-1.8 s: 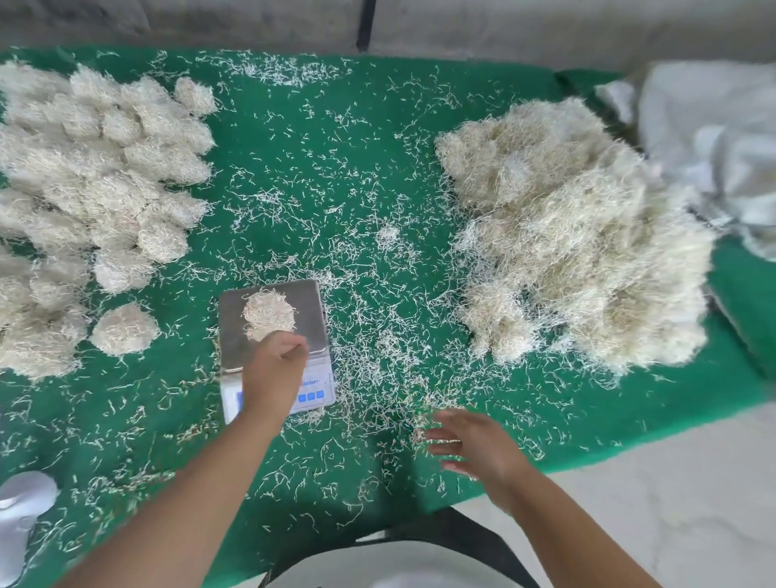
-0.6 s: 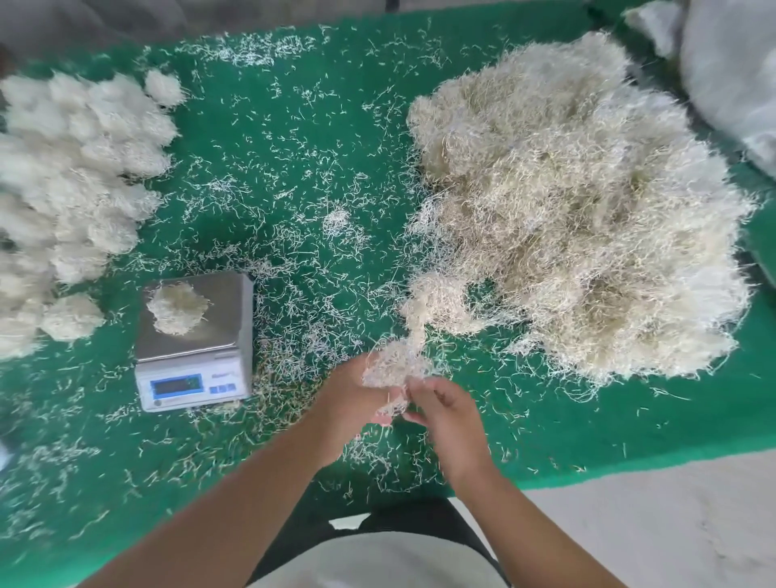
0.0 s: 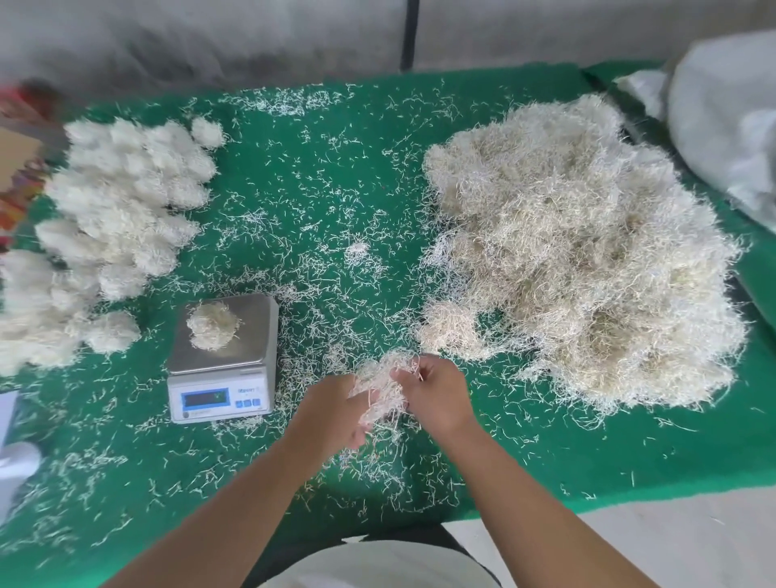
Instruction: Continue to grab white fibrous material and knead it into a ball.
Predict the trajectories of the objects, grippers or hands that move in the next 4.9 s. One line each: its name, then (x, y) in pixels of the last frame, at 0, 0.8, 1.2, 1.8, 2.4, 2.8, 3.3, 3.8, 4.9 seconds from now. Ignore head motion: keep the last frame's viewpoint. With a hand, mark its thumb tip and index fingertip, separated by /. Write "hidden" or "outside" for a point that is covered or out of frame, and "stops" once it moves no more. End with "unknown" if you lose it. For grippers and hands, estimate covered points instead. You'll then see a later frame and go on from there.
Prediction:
loose white fiber tuft: (384, 383) (222, 428) (159, 374) (159, 300) (32, 257) (151, 294) (196, 312) hidden hidden
left hand: (371, 393)/(357, 401) (196, 424)/(195, 410) (133, 371)/(137, 354) (147, 308)/(139, 294) (9, 273)/(24, 268) (135, 302)/(134, 288) (171, 312)/(169, 303) (139, 323)/(146, 312) (226, 343)/(220, 318)
right hand: (395, 371)/(421, 388) (463, 335)/(483, 333) (460, 358)/(468, 362) (379, 454)/(388, 453) (369, 474)/(373, 471) (360, 466)/(368, 468) (375, 481)/(379, 482) (361, 467)/(365, 469) (378, 493)/(384, 497)

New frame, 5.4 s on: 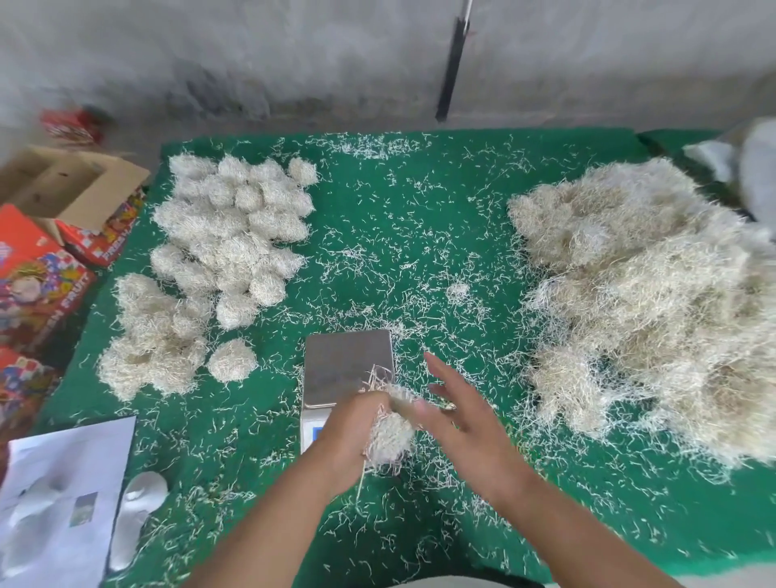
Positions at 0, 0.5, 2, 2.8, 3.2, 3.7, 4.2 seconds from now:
white fiber ball: (388, 433) (505, 362) (429, 327) (532, 384) (555, 312) (490, 329) hidden
left hand: (403, 406)/(404, 398) (456, 318)/(472, 339) (439, 335)/(419, 308) (518, 328)/(537, 353) (562, 315)/(526, 310) (495, 280)/(474, 321) outside/(472, 12)
right hand: (412, 400)/(424, 350) (501, 283)/(492, 315) (648, 331)/(654, 344) (471, 368)/(471, 309) (538, 267)/(551, 326) (524, 253)/(436, 293) outside

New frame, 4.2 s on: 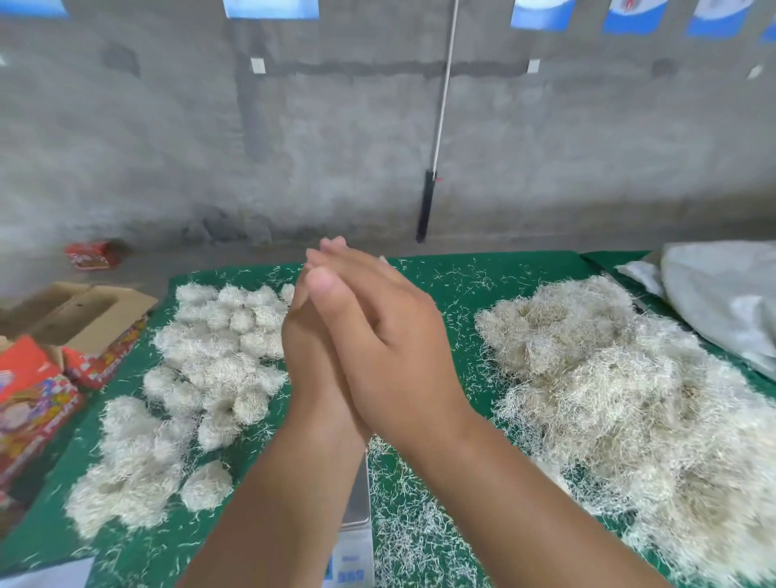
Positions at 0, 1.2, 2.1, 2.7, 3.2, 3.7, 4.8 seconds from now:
white fiber ball: hidden (460, 347) (349, 422) (327, 469) (306, 476) (306, 476) (323, 480)
left hand: (349, 258)/(368, 258) (432, 306)/(463, 289) (375, 433)/(361, 392) (325, 487)/(321, 445) (250, 498)/(249, 466) (223, 536)/(227, 509) (329, 502)/(321, 455)
right hand: (321, 276)/(306, 258) (467, 289)/(405, 307) (365, 397)/(348, 412) (411, 538)/(403, 546) (374, 551)/(366, 561) (351, 550)/(342, 556) (395, 568)/(389, 568)

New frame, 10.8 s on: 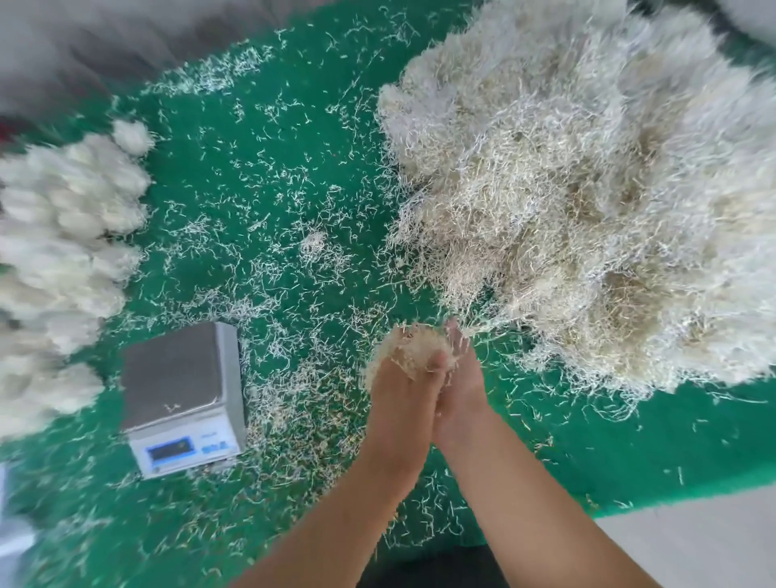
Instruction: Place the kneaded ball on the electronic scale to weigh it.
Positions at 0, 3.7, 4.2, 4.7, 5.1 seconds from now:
white fiber ball: (412, 354) hidden outside (57, 456) (102, 483)
right hand: (442, 329)/(411, 348) outside outside outside outside

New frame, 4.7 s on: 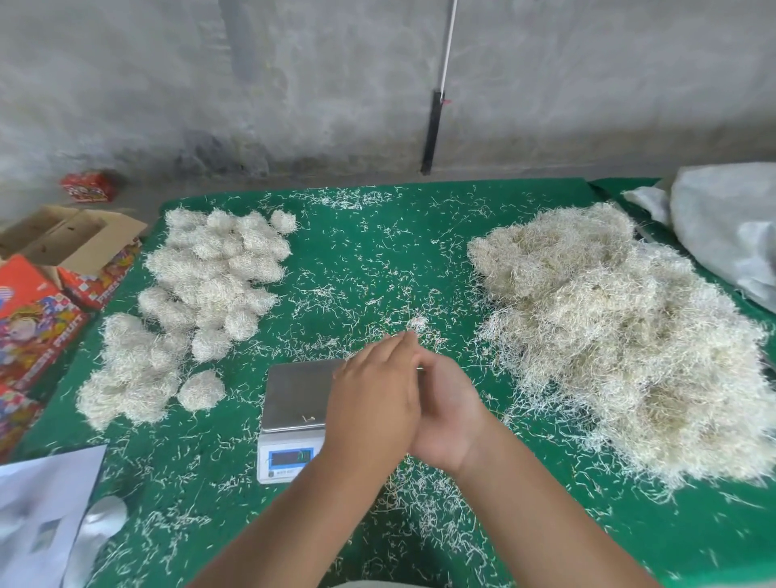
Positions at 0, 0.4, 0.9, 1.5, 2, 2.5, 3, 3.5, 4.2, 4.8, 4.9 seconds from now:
white fiber ball: (405, 378) (393, 413) (295, 415) (299, 378) stops
small wisp of white fiber strands: hidden hidden (516, 451) (516, 451) (516, 451) (516, 451) (516, 451) (517, 445) (451, 449) (386, 439) (379, 446)
left hand: (408, 361)/(411, 330) (415, 414)/(412, 389) (291, 392)/(298, 397) (273, 383)/(262, 392) (205, 458)/(212, 457) (217, 480)/(225, 474) (294, 499)/(304, 497) (324, 541)/(331, 535) (379, 515)/(390, 488) (389, 457)/(382, 449) (370, 455)/(379, 461)
right hand: (401, 346)/(378, 359) (429, 340)/(383, 394) (460, 440)/(425, 466) (417, 470)/(387, 498) (372, 449)/(356, 474) (378, 454)/(361, 477) (471, 477)/(470, 482) (512, 480)/(516, 458) (448, 495)/(439, 464) (418, 449)/(405, 418) (413, 446)/(397, 415)

